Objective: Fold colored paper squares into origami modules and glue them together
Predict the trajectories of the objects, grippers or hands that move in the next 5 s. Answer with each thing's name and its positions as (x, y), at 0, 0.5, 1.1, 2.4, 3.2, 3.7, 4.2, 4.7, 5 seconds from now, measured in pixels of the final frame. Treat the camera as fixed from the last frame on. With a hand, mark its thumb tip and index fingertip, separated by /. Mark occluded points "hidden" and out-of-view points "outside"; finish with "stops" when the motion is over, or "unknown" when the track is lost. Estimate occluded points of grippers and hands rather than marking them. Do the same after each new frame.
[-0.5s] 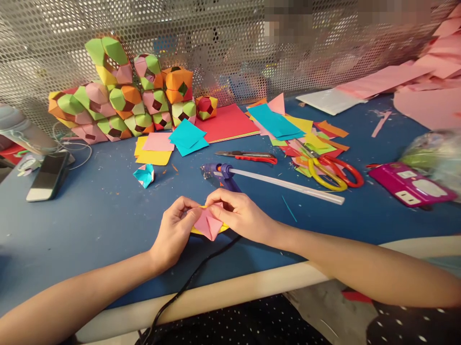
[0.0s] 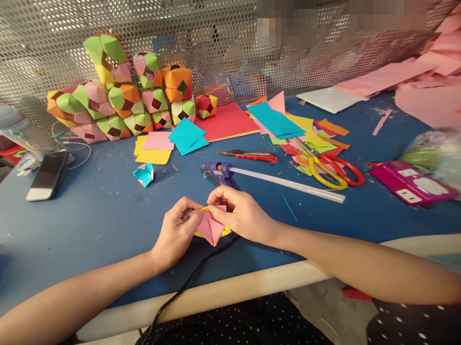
pink and yellow origami module: (211, 225) (211, 226) (214, 232) (206, 218) (211, 228) (209, 225) (214, 230) (212, 227) (205, 216)
left hand: (203, 211)/(202, 216) (204, 212)/(206, 217) (208, 217)/(207, 221) (207, 211)/(204, 207) (211, 214)/(211, 215) (208, 210)/(209, 212) (213, 214)/(214, 218) (210, 212)/(210, 215) (204, 204)/(203, 207)
right hand: (212, 210)/(213, 210) (211, 210)/(209, 209) (213, 215)/(215, 222) (211, 206)/(216, 214) (213, 208)/(214, 216) (214, 208)/(214, 213) (214, 209)/(212, 214) (214, 210)/(212, 214) (217, 208)/(215, 210)

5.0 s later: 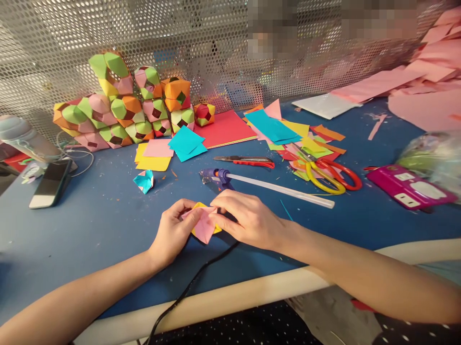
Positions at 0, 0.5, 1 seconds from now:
pink and yellow origami module: (204, 222) (193, 205) (188, 203)
purple hot glue gun: (220, 177) (220, 179) (219, 196)
left hand: (202, 210)/(202, 213) (191, 196)/(188, 199) (188, 192)/(186, 198)
right hand: (215, 214)/(213, 216) (221, 194)/(222, 183) (219, 206)/(222, 206)

